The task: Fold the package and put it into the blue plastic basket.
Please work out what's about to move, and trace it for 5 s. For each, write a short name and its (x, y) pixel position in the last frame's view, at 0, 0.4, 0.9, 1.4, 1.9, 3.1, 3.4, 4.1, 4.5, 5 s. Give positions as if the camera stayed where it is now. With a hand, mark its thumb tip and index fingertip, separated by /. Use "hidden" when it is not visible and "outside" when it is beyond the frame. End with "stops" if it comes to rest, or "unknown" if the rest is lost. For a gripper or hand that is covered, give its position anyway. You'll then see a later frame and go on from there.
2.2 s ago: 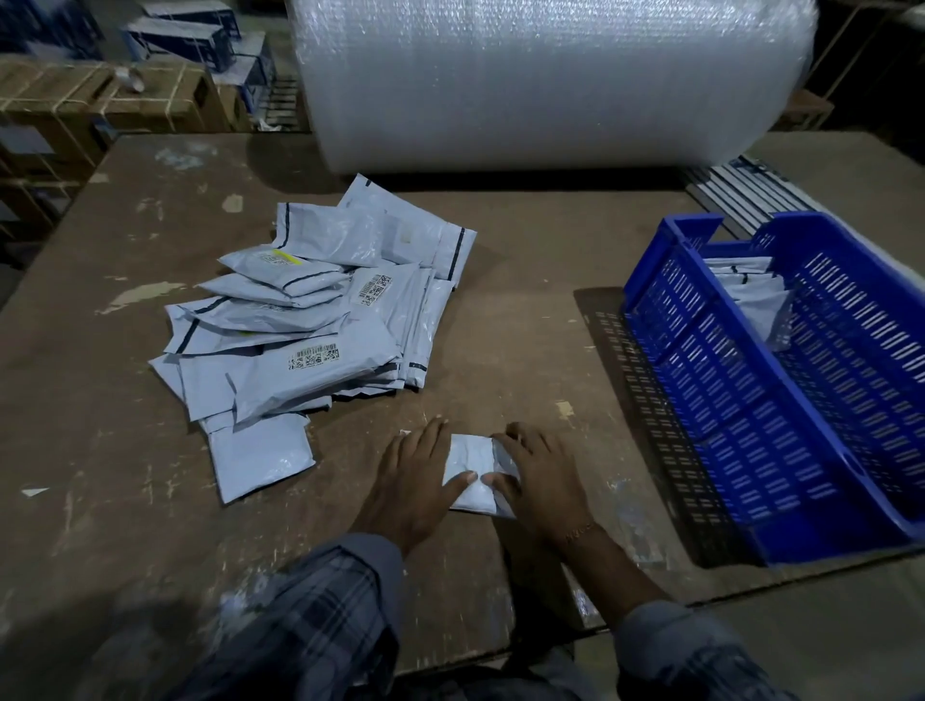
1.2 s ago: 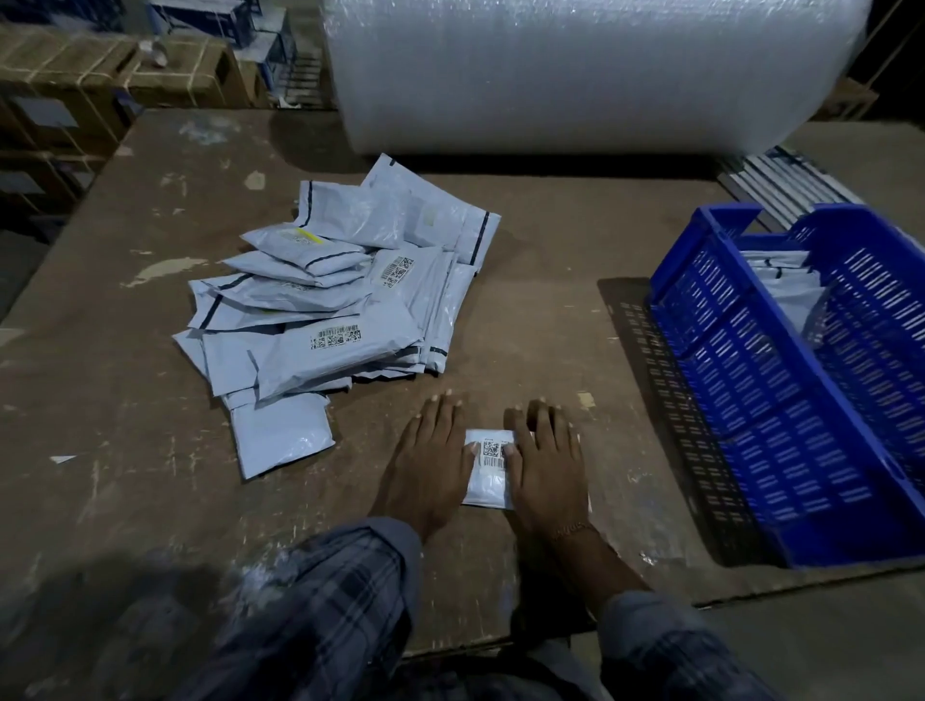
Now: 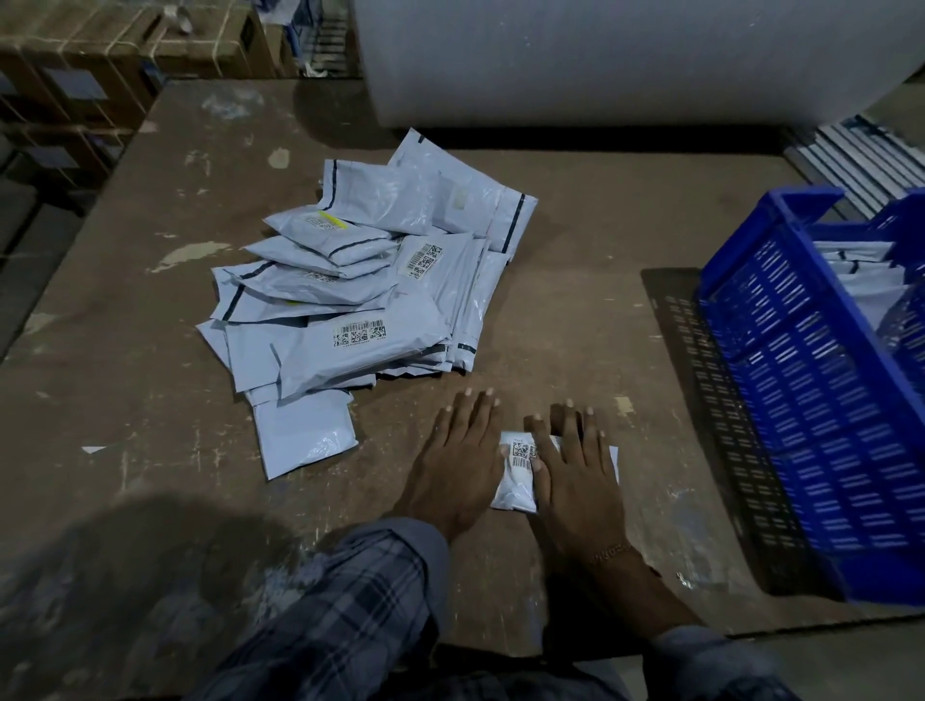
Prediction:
white mailer package with QR label: (517, 470) (520, 470) (518, 471) (528, 474) (702, 389) (826, 330) (843, 326) (890, 316) stops
left hand: (500, 445)/(491, 402) (504, 448)/(499, 403) (502, 456)/(492, 409) (532, 472)/(501, 428) (651, 400)/(624, 361) (681, 408)/(596, 353) (636, 396)/(586, 356) (447, 428)/(411, 421) (430, 429)/(394, 394) (434, 436)/(398, 396)
right hand: (545, 459)/(545, 418) (545, 458)/(543, 418) (545, 464)/(541, 419) (553, 490)/(559, 430) (789, 395)/(774, 358) (900, 334)/(888, 315) (912, 321)/(910, 283) (677, 295)/(670, 271) (487, 342)/(477, 320) (436, 351)/(415, 318)

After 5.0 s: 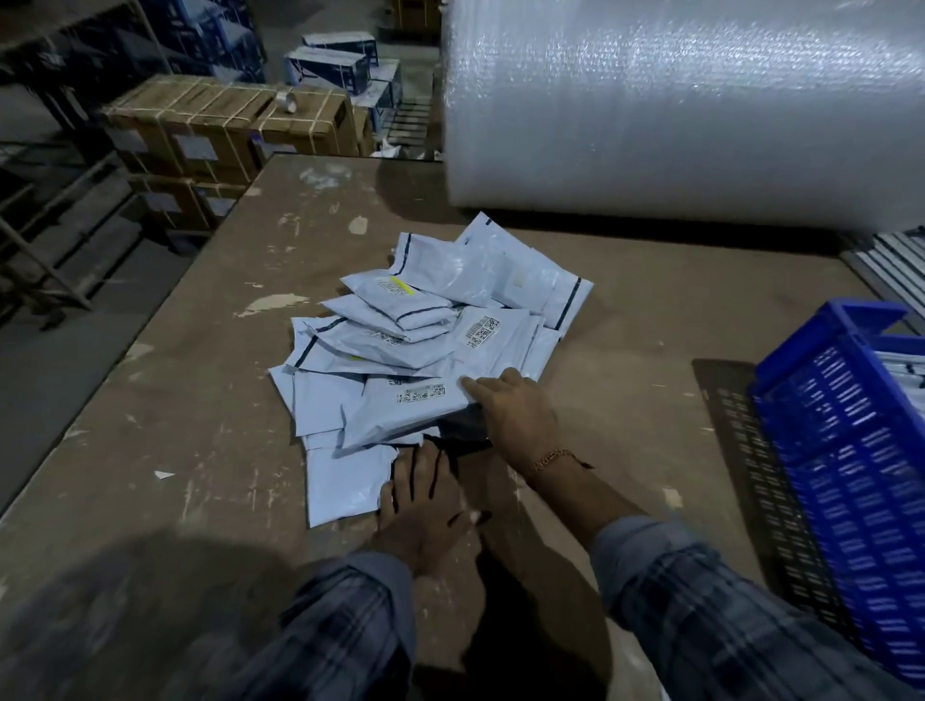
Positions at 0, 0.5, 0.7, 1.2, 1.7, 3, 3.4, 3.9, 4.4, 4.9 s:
white mailer package with QR label: (415, 400) (556, 463) (578, 515) (577, 538) (572, 537) (572, 534) (578, 539) (745, 498) outside outside
left hand: (478, 505)/(443, 457) (476, 506)/(448, 452) (457, 490)/(456, 490) (557, 514)/(549, 475) (556, 514)/(555, 472) (561, 507)/(555, 463) (554, 509)/(557, 479) (574, 463)/(556, 478) (688, 482)/(650, 436) (702, 492)/(644, 434)
right hand: (487, 420)/(471, 386) (628, 512)/(623, 465) (663, 566)/(644, 519) (602, 524)/(606, 487) (596, 524)/(594, 485) (585, 516)/(594, 478) (569, 542)/(587, 506) (752, 524)/(754, 491) outside outside

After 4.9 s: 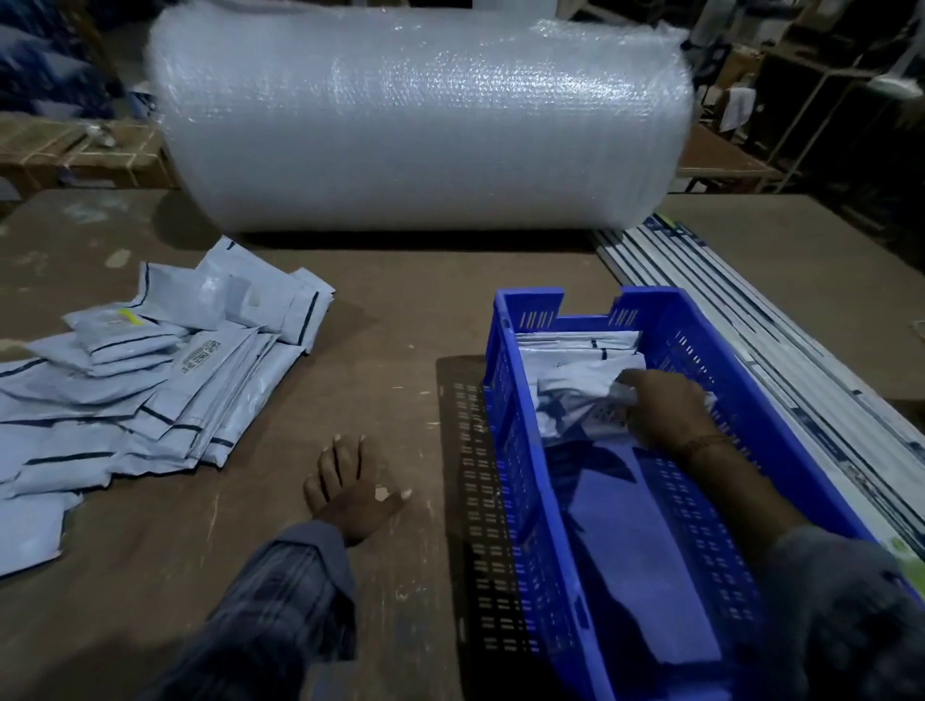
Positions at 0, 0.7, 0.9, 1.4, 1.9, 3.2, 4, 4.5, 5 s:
white mailer package with QR label: (604, 409) (580, 428) (580, 428) (581, 421) stops
white mailer package with black stripe: (189, 371) (189, 371) (189, 371) (189, 371) (189, 371) (189, 371) (192, 370) (249, 447) (329, 534)
left hand: (410, 487)/(366, 439) (412, 490)/(369, 437) (411, 490)/(366, 438) (412, 489)/(366, 439) (412, 489)/(366, 437) (128, 530)/(135, 501) (116, 543)/(136, 499) (122, 535)/(140, 502) (121, 534)/(132, 498)
right hand: (628, 417)/(616, 400) (605, 441)/(603, 411) (611, 438)/(610, 410) (613, 424)/(616, 404) (608, 421)/(608, 398) (233, 462)/(240, 443) (138, 416)/(168, 413) (254, 501)/(270, 486) (282, 598)/(290, 624)

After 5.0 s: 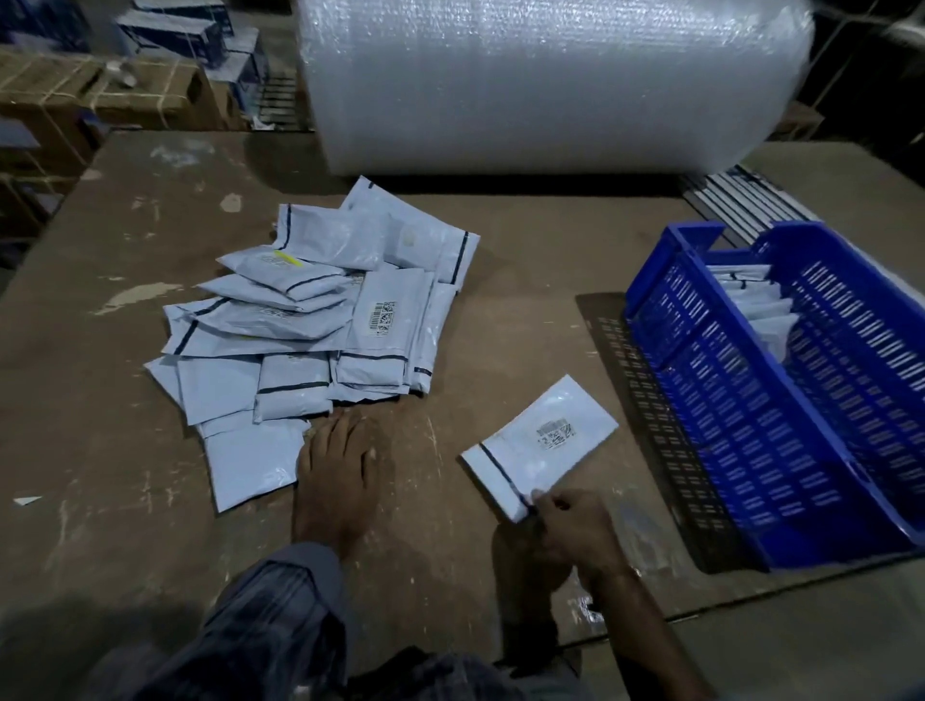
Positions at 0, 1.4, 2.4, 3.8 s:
white mailer package with black stripe: (541, 445) (511, 454) stops
left hand: (365, 451)/(357, 422) (497, 451)/(496, 413) (522, 462)/(488, 414) (512, 468)/(483, 417)
right hand: (530, 495)/(537, 516) (529, 435)/(527, 396) (531, 452)/(523, 413) (540, 460)/(530, 418)

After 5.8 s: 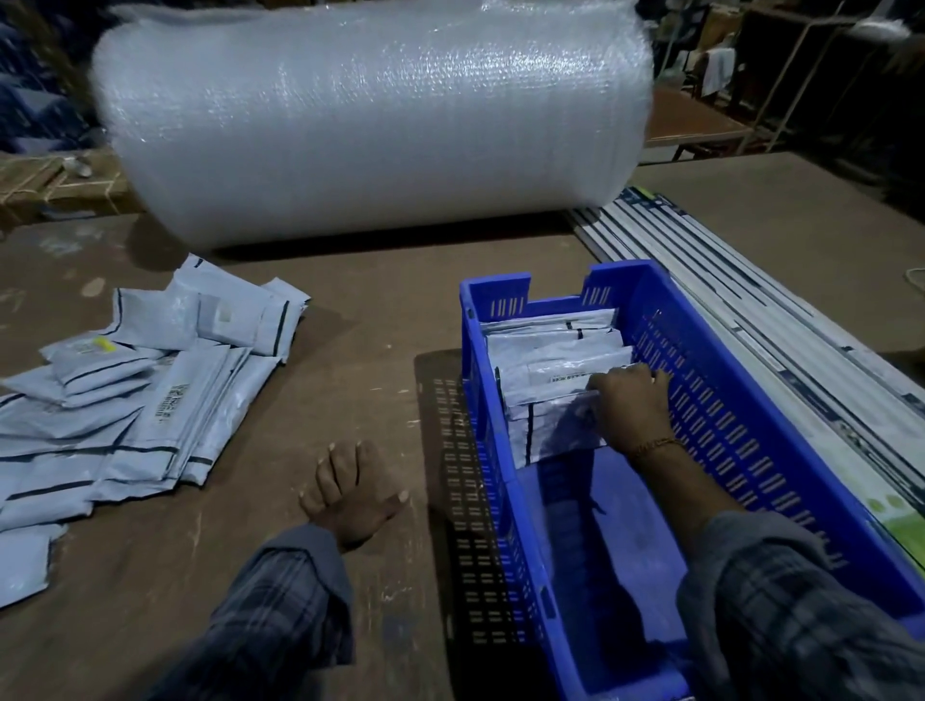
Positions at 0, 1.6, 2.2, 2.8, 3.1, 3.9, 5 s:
white mailer package with black stripe: (171, 409) (171, 409) (168, 415) (263, 532) (261, 554) (272, 551) (247, 582)
left hand: (409, 493)/(359, 443) (103, 560)/(118, 529) (104, 573)/(121, 530) (104, 578)/(115, 529) (157, 560)/(175, 509) (227, 553)/(251, 510) (192, 576)/(182, 530)
right hand: (605, 410)/(596, 396) (200, 452)/(199, 442) (147, 462)/(163, 468) (315, 537)/(294, 529) (321, 552)/(319, 522) (270, 557)/(289, 508) (247, 552)/(264, 509)

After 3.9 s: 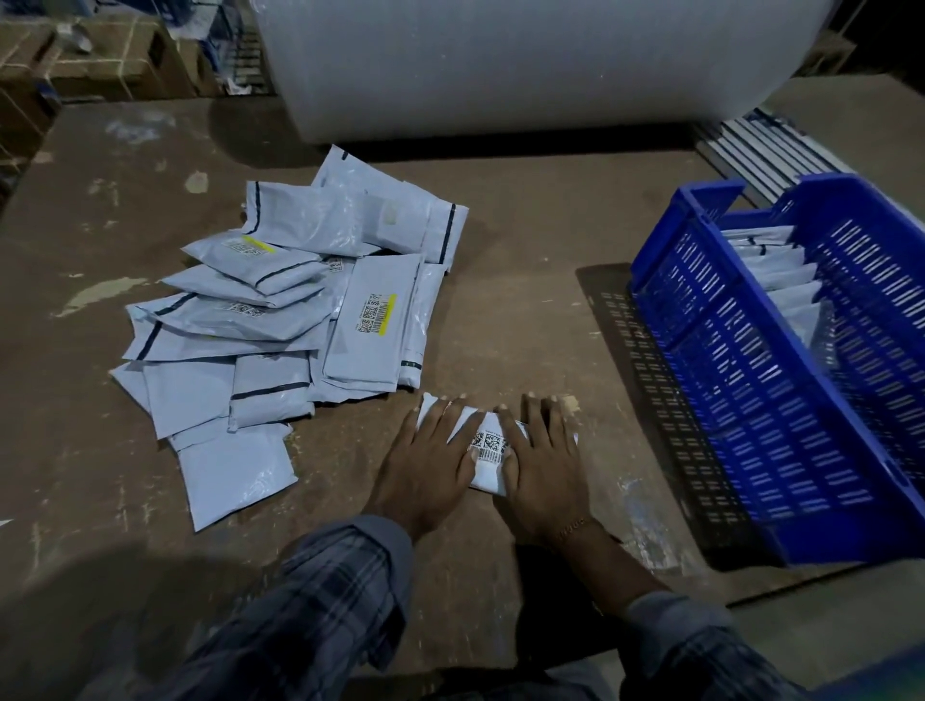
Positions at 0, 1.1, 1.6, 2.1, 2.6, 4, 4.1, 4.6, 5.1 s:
white mailer package with black stripe: (488, 449) (474, 476) (475, 477) (478, 477) (480, 475) (498, 476) (515, 446) (736, 287) (813, 337)
left hand: (466, 449)/(474, 411) (447, 468)/(416, 428) (448, 457)/(435, 412) (448, 450)/(426, 404) (455, 464)/(431, 421) (461, 459)/(444, 440) (462, 433)/(439, 412) (585, 363)/(555, 333) (636, 388)/(553, 341)
right hand: (510, 452)/(510, 410) (490, 448)/(487, 410) (495, 462)/(496, 421) (502, 482)/(500, 436) (504, 474)/(504, 434) (531, 472)/(531, 439) (563, 444)/(555, 412) (847, 293)/(855, 272) (908, 322)/(888, 302)

